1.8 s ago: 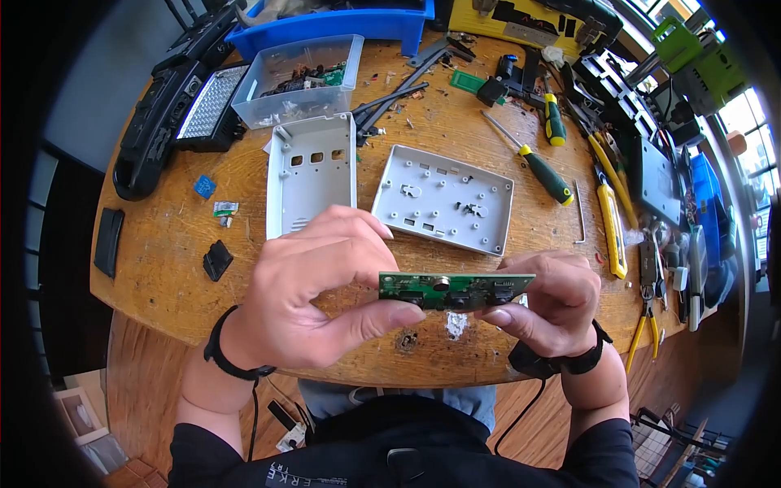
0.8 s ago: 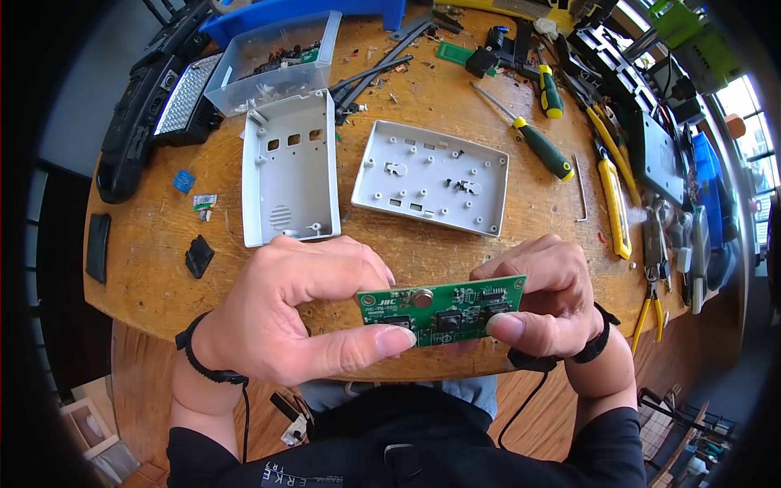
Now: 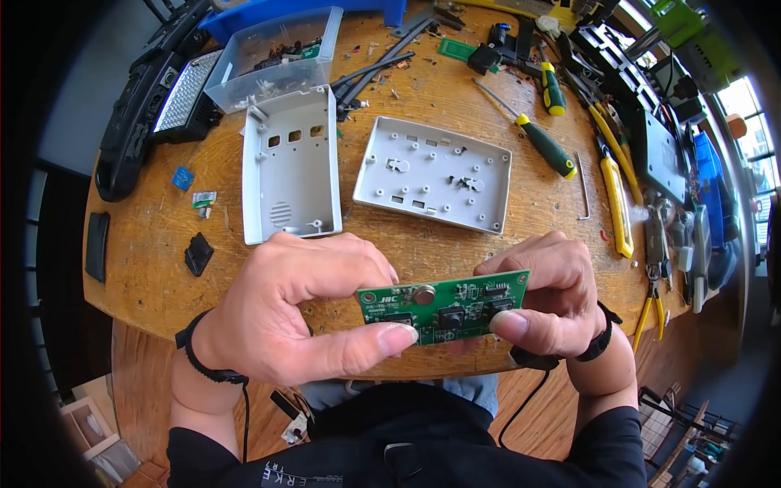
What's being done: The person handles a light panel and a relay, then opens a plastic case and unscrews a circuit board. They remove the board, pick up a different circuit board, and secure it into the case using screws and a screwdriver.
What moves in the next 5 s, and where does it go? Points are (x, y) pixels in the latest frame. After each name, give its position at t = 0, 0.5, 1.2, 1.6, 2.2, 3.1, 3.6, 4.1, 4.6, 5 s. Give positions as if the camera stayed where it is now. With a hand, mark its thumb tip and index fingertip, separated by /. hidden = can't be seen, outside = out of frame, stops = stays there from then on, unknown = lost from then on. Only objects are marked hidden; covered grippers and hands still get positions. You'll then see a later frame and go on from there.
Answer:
green circuit board: (443, 310) (446, 310) (447, 299) (462, 312) (462, 311) (450, 299) (449, 302) (463, 306) (456, 309) (444, 287)
left hand: (404, 345)/(388, 329) (404, 343)/(387, 329) (413, 347)/(392, 325) (417, 358)/(398, 326) (414, 361)/(400, 328) (405, 334)/(383, 320) (402, 338)/(380, 325) (417, 343)/(394, 325) (417, 344)/(390, 324) (401, 319)/(374, 307)
right hand: (490, 326)/(467, 323) (490, 327)/(471, 327) (485, 321)/(470, 313) (462, 339)/(471, 322) (463, 339)/(470, 321) (492, 312)/(468, 309) (491, 316)/(472, 314) (472, 333)/(466, 311) (463, 332)/(463, 307) (487, 306)/(469, 295)

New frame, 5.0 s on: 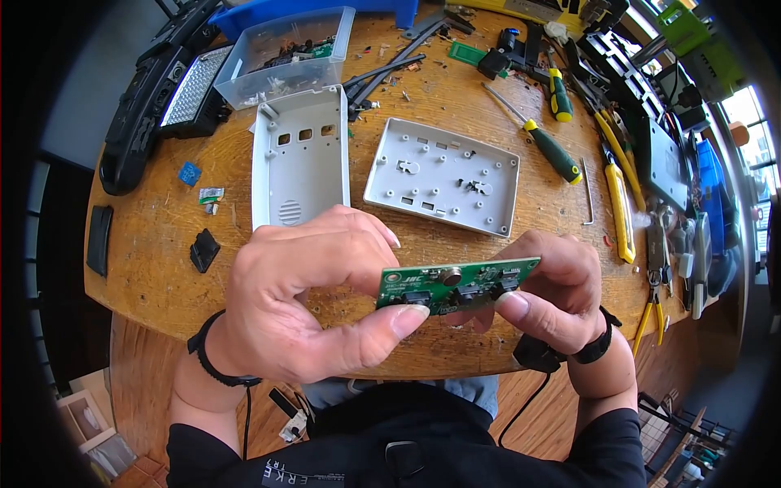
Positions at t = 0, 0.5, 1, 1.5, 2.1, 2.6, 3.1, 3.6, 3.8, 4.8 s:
green circuit board: (458, 288) (466, 297) (469, 308) (462, 306) (460, 302) (467, 303) (471, 301) (458, 289) (457, 288) (459, 283)
left hand: (417, 319)/(390, 306) (425, 336)/(397, 321) (426, 339)/(407, 330) (418, 341)/(388, 330) (418, 341)/(390, 323) (425, 344)/(403, 329) (436, 348)/(404, 323) (417, 328)/(387, 314) (421, 331)/(389, 311) (419, 323)/(403, 302)
right hand: (498, 307)/(480, 296) (485, 322)/(480, 293) (474, 329)/(480, 298) (507, 328)/(479, 296) (503, 314)/(479, 292) (486, 334)/(474, 292) (481, 323)/(486, 296) (502, 299)/(480, 284) (499, 301)/(478, 285) (505, 292)/(481, 278)

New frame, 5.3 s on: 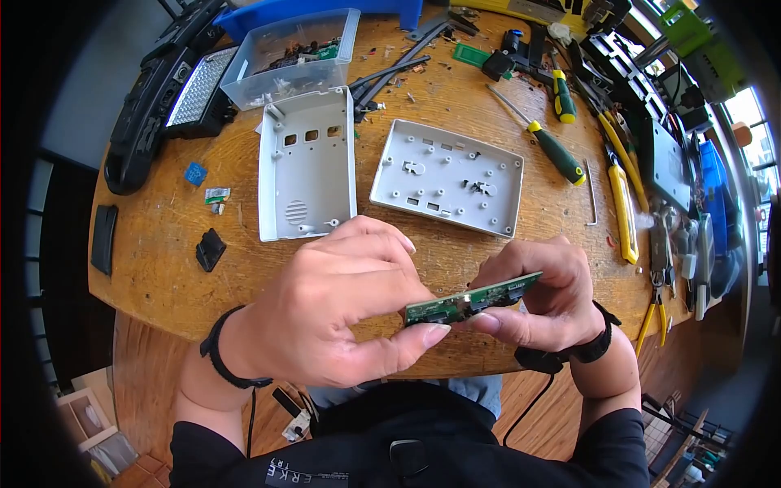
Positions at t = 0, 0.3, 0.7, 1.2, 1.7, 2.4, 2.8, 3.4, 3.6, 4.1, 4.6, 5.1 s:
green circuit board: (471, 303) (472, 303) (456, 272) (460, 280) (461, 278) (479, 289) (482, 298) (463, 238) (463, 240) (464, 245) (468, 276) (468, 277)
left hand: (432, 332)/(416, 318) (432, 329)/(416, 316) (416, 305)/(401, 298) (423, 315)/(413, 298) (424, 314)/(413, 298) (443, 335)/(417, 307) (446, 340)/(421, 313) (429, 294)/(402, 273) (428, 297)/(403, 276) (430, 304)/(409, 277) (434, 316)/(409, 300) (429, 316)/(410, 301)
right hand: (473, 329)/(471, 303) (478, 325)/(476, 302) (513, 297)/(481, 276) (506, 283)/(484, 282) (506, 284)/(485, 282) (484, 325)/(483, 286) (480, 327)/(481, 297) (571, 385)/(481, 266) (573, 391)/(480, 270) (564, 393)/(482, 270) (513, 301)/(505, 278) (508, 285)/(516, 289)

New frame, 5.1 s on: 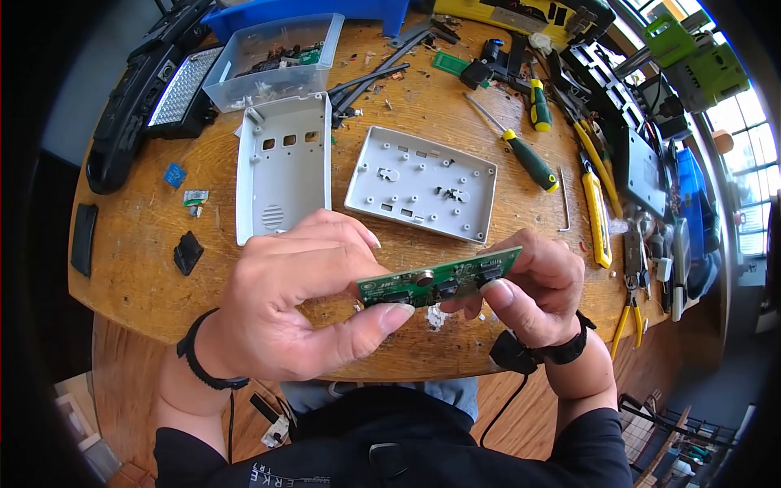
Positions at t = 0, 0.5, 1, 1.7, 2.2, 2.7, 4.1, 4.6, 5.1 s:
green circuit board: (439, 281) (440, 279) (442, 278) (449, 267) (447, 270) (436, 260) (425, 271) (442, 285) (443, 285)
left hand: (402, 318)/(384, 304) (401, 315)/(383, 302) (406, 317)/(387, 300) (402, 296)/(412, 273) (401, 323)/(415, 218) (411, 325)/(407, 204) (410, 305)/(387, 235) (401, 309)/(395, 290) (396, 307)/(383, 284)
right hand: (479, 289)/(487, 292) (477, 285)/(487, 290) (470, 296)/(474, 289) (548, 299)/(455, 253) (516, 308)/(462, 226) (478, 321)/(458, 216) (458, 339)/(460, 219) (491, 337)/(471, 191) (425, 354)/(420, 310)

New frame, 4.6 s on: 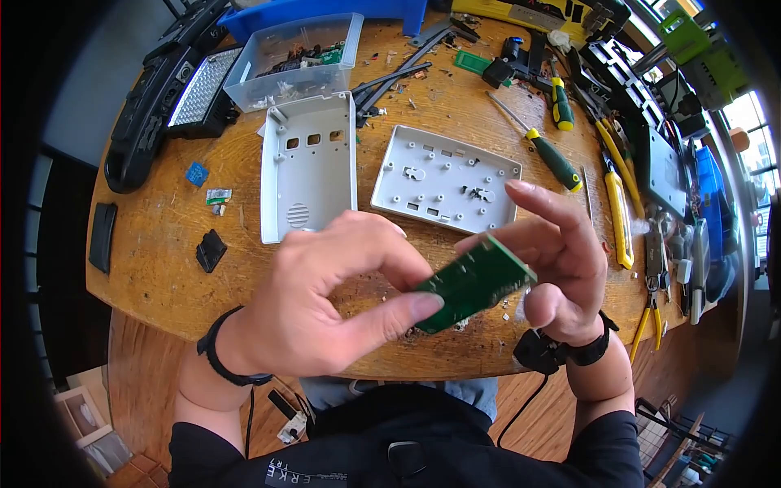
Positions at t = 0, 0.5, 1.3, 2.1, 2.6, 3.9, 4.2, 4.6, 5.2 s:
green circuit board: (470, 284) (472, 284) (450, 263) (467, 294) (470, 304) (466, 301) (462, 296) (462, 296) (476, 297)
left hand: (429, 308)/(423, 289) (425, 306)/(413, 283) (434, 322)/(389, 148) (434, 345)/(437, 267) (436, 358)/(439, 270) (436, 354)/(437, 261) (429, 326)/(434, 262) (426, 317)/(433, 259) (441, 361)/(444, 263)
right hand: (517, 336)/(499, 191) (450, 353)/(447, 309) (522, 280)/(513, 281) (489, 290)/(481, 280) (499, 298)/(488, 291) (518, 294)/(489, 289) (510, 295)/(489, 288) (511, 293)/(489, 287) (515, 277)/(486, 279)

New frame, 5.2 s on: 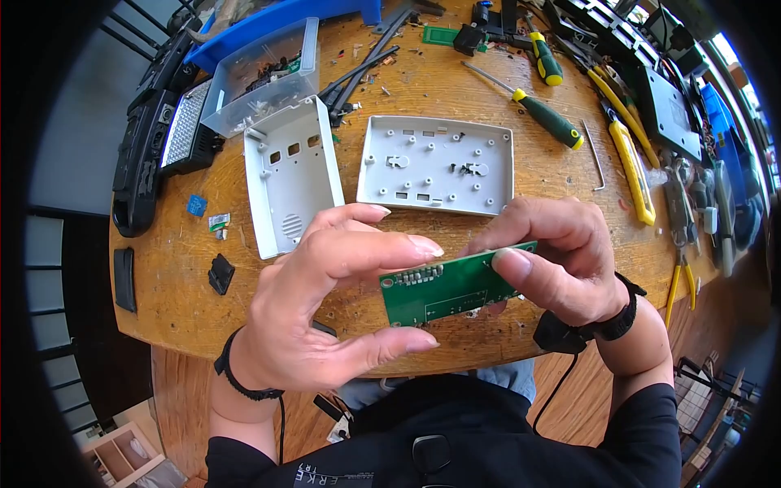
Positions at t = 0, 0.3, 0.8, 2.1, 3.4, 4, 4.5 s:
green circuit board: (458, 287) (457, 289) (441, 277) (423, 246) (427, 247) stops
left hand: (434, 359)/(407, 256) (438, 368)/(416, 265) (425, 357)/(391, 250) (406, 348)/(331, 200) (407, 345)/(332, 196) (408, 357)/(334, 202) (406, 362)/(336, 206)
right hand: (498, 258)/(471, 264) (498, 256)/(468, 262) (507, 257)/(477, 267) (520, 257)/(485, 269) (513, 270)/(484, 272) (521, 271)/(489, 279) (523, 264)/(495, 285)

